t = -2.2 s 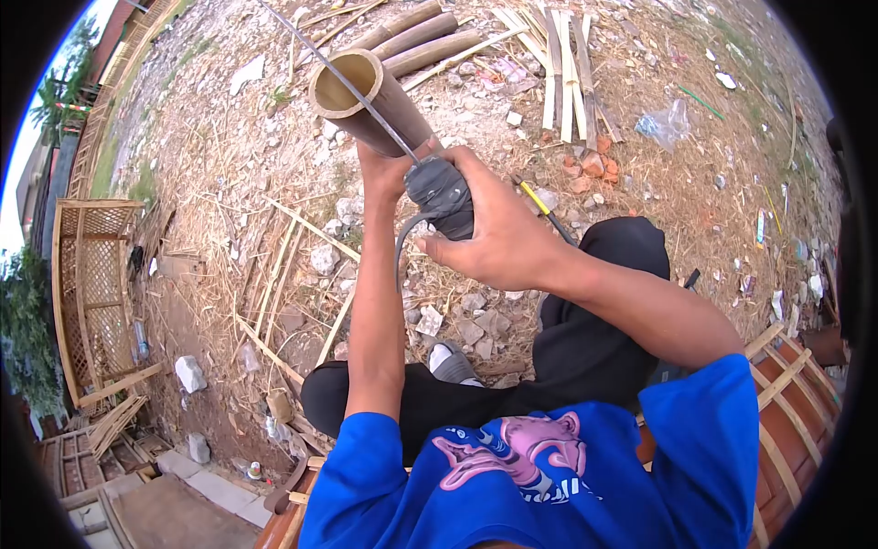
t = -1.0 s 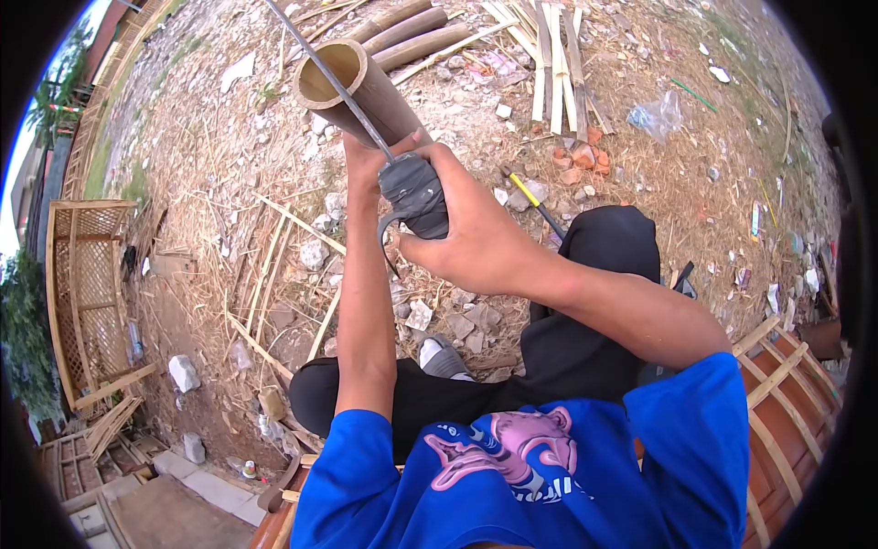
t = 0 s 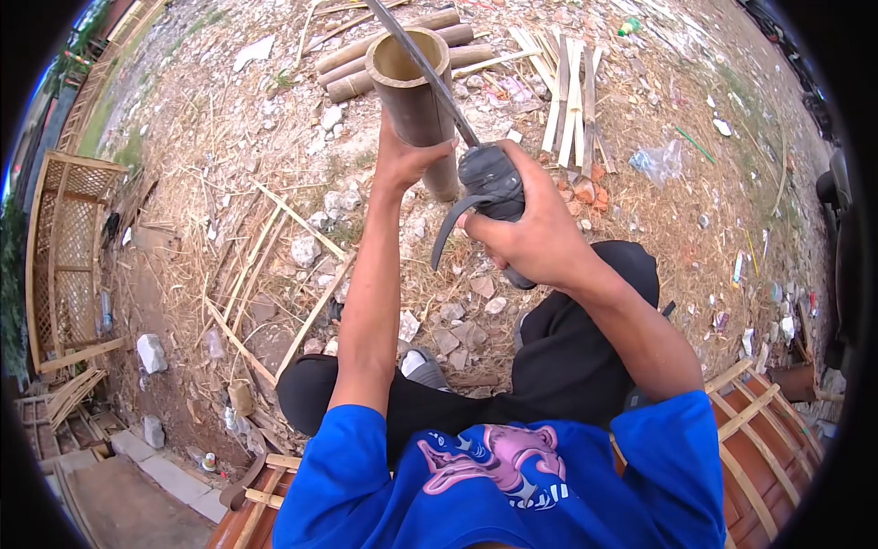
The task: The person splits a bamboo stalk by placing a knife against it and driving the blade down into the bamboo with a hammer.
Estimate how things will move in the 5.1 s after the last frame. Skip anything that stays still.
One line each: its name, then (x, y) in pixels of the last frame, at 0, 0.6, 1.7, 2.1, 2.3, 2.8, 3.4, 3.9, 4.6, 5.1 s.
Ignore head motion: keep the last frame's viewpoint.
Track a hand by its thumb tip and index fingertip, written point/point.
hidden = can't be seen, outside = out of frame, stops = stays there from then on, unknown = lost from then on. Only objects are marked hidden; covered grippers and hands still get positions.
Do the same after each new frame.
hollow bamboo tube: (420, 110) (427, 109) (427, 109) (440, 113) (443, 113) (445, 112) (441, 119) (439, 106) (433, 113) (435, 115)
machete with black wrapped handle: (447, 102) (466, 87) (471, 93) (491, 99) (496, 96) (500, 97) (508, 101) (503, 69) (481, 66) (478, 61)
left hand: (455, 147)/(417, 90) (461, 143)/(424, 89) (464, 139)/(424, 91) (472, 142)/(428, 100) (475, 140)/(428, 99) (477, 139)/(429, 99) (478, 141)/(430, 94) (476, 129)/(426, 96) stops
right hand: (464, 217)/(470, 158) (478, 207)/(488, 136) (486, 206)/(482, 164) (515, 215)/(509, 171) (517, 216)/(512, 173) (523, 213)/(518, 171) (541, 215)/(534, 175) (548, 173)/(569, 94) (552, 173)/(544, 105) (552, 169)/(546, 105)

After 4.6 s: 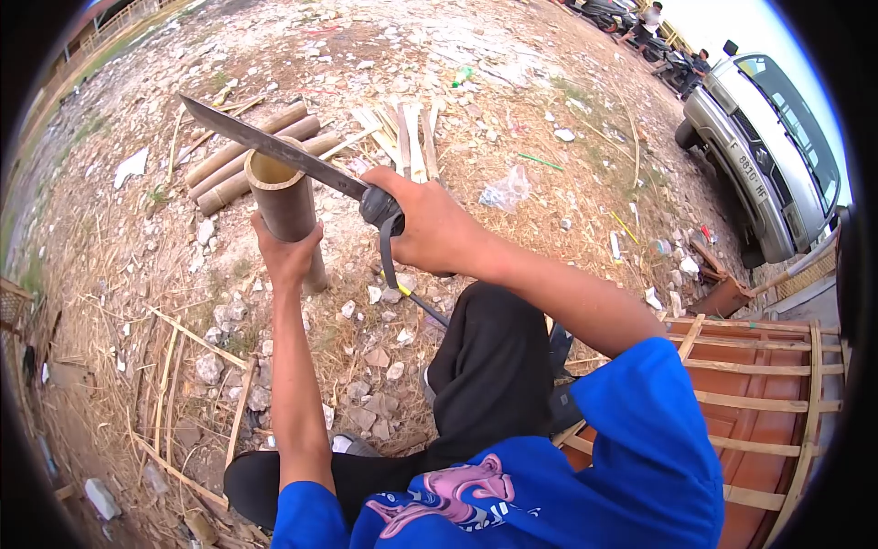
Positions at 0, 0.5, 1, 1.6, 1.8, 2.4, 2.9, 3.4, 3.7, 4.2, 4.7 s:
hollow bamboo tube: (288, 213) (290, 214) (279, 187) (295, 212) (289, 197) (286, 212) (302, 178) (282, 225) (287, 226) (291, 225) (318, 228)
machete with black wrapped handle: (313, 166) (309, 163) (323, 119) (313, 160) (311, 127) (290, 163) (324, 115) (278, 170) (290, 176) (314, 177) (346, 195)
left hand: (321, 222)/(275, 204) (321, 222)/(276, 202) (324, 206)/(267, 185) (325, 233)/(281, 217) (323, 220)/(277, 202) (315, 246)/(276, 233) (324, 243)/(279, 225) (316, 251)/(273, 236) (320, 255)/(281, 239) (326, 254)/(285, 237) (338, 259)/(299, 237)
right hand: (385, 237)/(366, 184) (384, 234)/(368, 184) (408, 213)/(387, 152) (388, 229)/(372, 178) (397, 215)/(378, 147) (357, 233)/(342, 185) (379, 212)/(368, 158) (360, 232)/(336, 186) (379, 236)/(350, 192) (393, 245)/(369, 190) (401, 293)/(394, 261)

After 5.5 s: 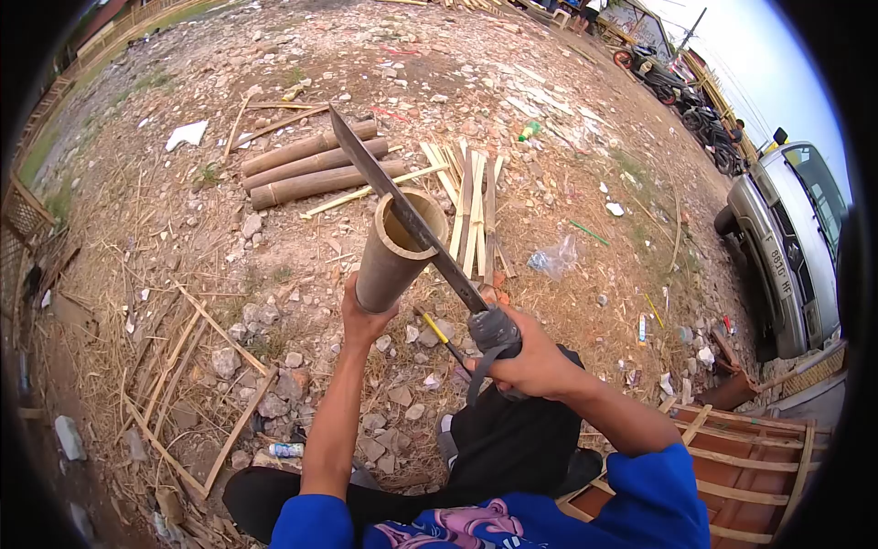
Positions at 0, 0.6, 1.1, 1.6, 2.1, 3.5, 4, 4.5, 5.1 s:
hollow bamboo tube: (392, 264) (413, 220) (375, 243) (398, 216) (400, 241) (398, 236) (401, 239) (396, 259) (401, 243)
machete with black wrapped handle: (432, 247) (498, 206) (426, 207) (454, 188) (450, 215) (443, 226) (446, 234) (432, 246) (405, 277)
left hand: (399, 302)/(363, 269) (414, 280)/(374, 239) (397, 306)/(343, 265) (408, 289)/(373, 248) (400, 308)/(361, 273) (401, 291)/(371, 256) (401, 295)/(372, 261) (405, 307)/(369, 265) (416, 117)/(401, 109)
right hand: (471, 368)/(472, 334) (533, 359)/(536, 314) (463, 301)/(466, 277) (500, 346)/(495, 290) (469, 322)/(470, 288) (464, 325)/(466, 298) (465, 333)/(465, 305) (458, 359)/(459, 333) (448, 372)/(446, 337)

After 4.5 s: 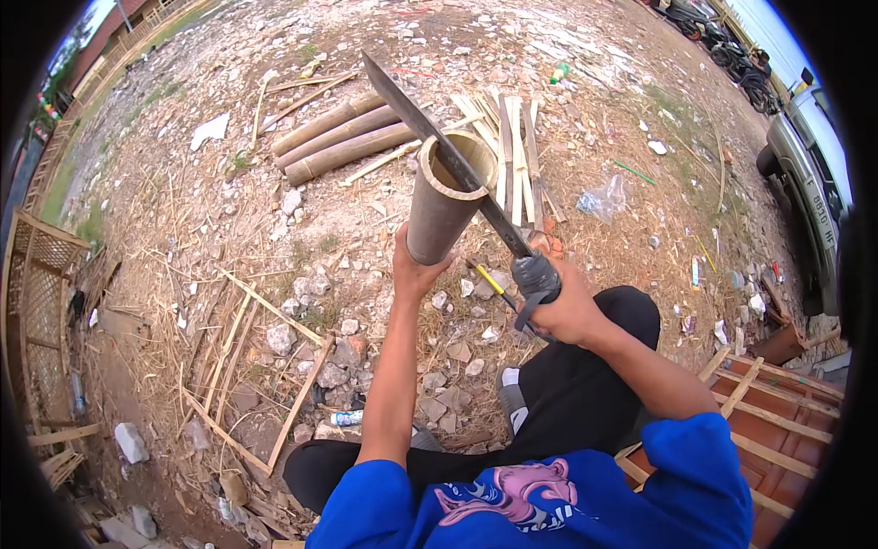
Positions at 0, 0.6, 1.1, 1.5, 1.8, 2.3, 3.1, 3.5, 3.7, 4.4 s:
hollow bamboo tube: (442, 211) (445, 190) stops
machete with black wrapped handle: (477, 192) (452, 227) (463, 180) (453, 188) (453, 194) (458, 225) (441, 215) (438, 214) (449, 211) (458, 205)
left hand: (457, 260)/(415, 221) (438, 60)/(421, 56) (377, 261)/(358, 233) (493, 359)/(446, 292) (490, 352)/(458, 308) (466, 359)/(439, 316) (446, 349)/(425, 319) (452, 360)/(425, 322) (455, 356)/(422, 313) (469, 337)/(432, 293)
right hand: (516, 309)/(514, 281) (506, 322)/(501, 286) (492, 314)/(493, 274) (459, 319)/(454, 274) (465, 325)/(465, 289) (444, 100)/(451, 90) (339, 93)/(352, 90) outside (360, 70)/(370, 77) (369, 80)/(377, 81)

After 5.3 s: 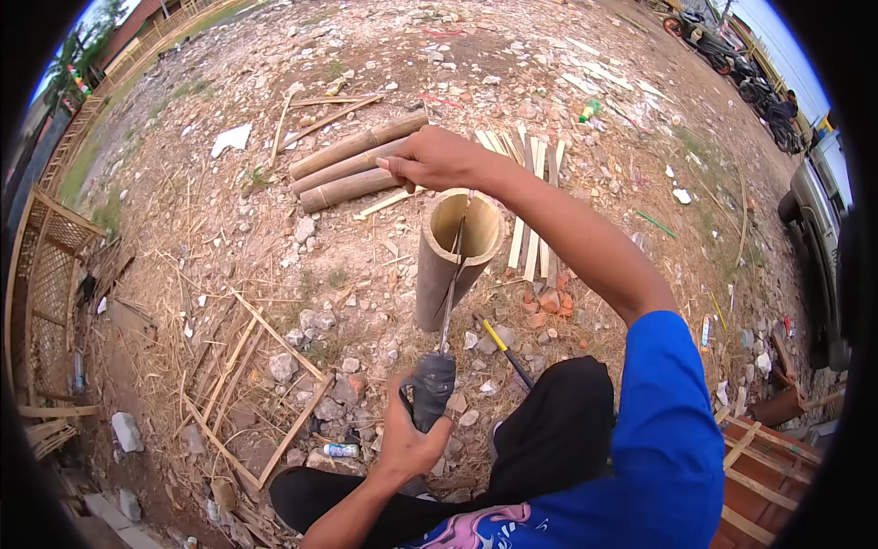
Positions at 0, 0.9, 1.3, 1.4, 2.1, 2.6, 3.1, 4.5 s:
hollow bamboo tube: (450, 264) (393, 258) (422, 262) (408, 271) (427, 347) (439, 325) (429, 330) (431, 301)
machete with black wrapped handle: (450, 295) (401, 281) (452, 279) (436, 292) (432, 332) (448, 307) (458, 303) (422, 319)
left hand: (443, 421)/(413, 373) (477, 397)/(432, 368) (410, 384)/(396, 356) (415, 317)/(406, 285) (442, 287)/(416, 271) (465, 258)/(452, 236) (463, 258)/(460, 232) (399, 391)/(368, 366)
right hand: (386, 181)/(409, 191) (451, 367)/(446, 331) (483, 381)/(469, 363) (476, 390)/(465, 372) (486, 397)/(483, 370) (507, 367)/(499, 343) (513, 364)/(511, 338) (627, 331)/(628, 311)

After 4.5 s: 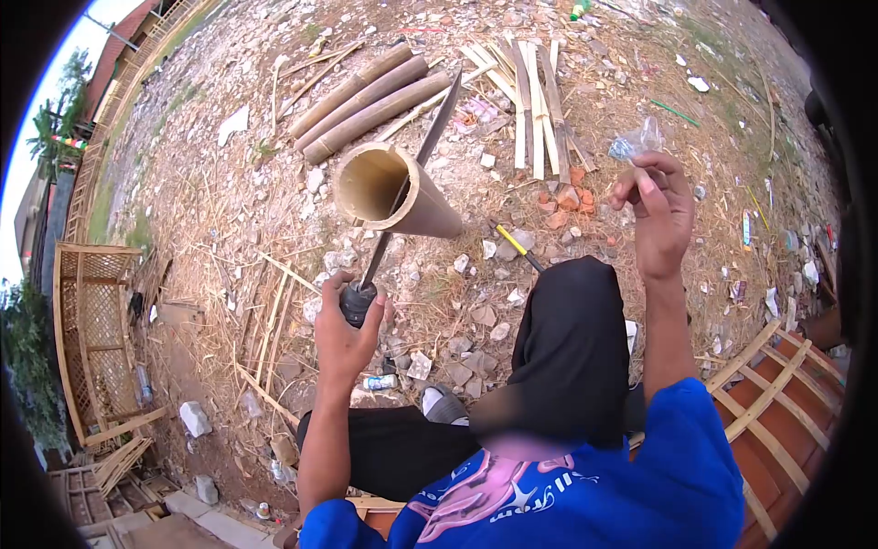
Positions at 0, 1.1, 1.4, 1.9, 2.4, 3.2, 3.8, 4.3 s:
hollow bamboo tube: (401, 200) (380, 161) (402, 166) (406, 162) (382, 173) (388, 169) (386, 167) (398, 165)
machete with black wrapped handle: (392, 220) (359, 177) (378, 185) (386, 183) (360, 193) (372, 192) (368, 193) (384, 193)
claw hammer with yellow and black handle: (521, 250) (567, 168) (543, 77) (543, 75) (471, 108) (499, 65) (467, 127) (487, 125)
left hand: (380, 295)/(349, 276) (350, 249)/(330, 235) (363, 254)/(343, 233) (370, 251)/(351, 236) (346, 261)/(328, 246) (356, 259)/(338, 247) (359, 258)/(340, 245) (365, 257)/(348, 241)
right hand: (613, 194)/(610, 170) (569, 228)/(567, 223) (571, 153)/(580, 156) (566, 155)/(577, 163) (513, 154)/(534, 159) (530, 150)/(548, 164) (519, 158)/(533, 168) (526, 165)/(544, 175)

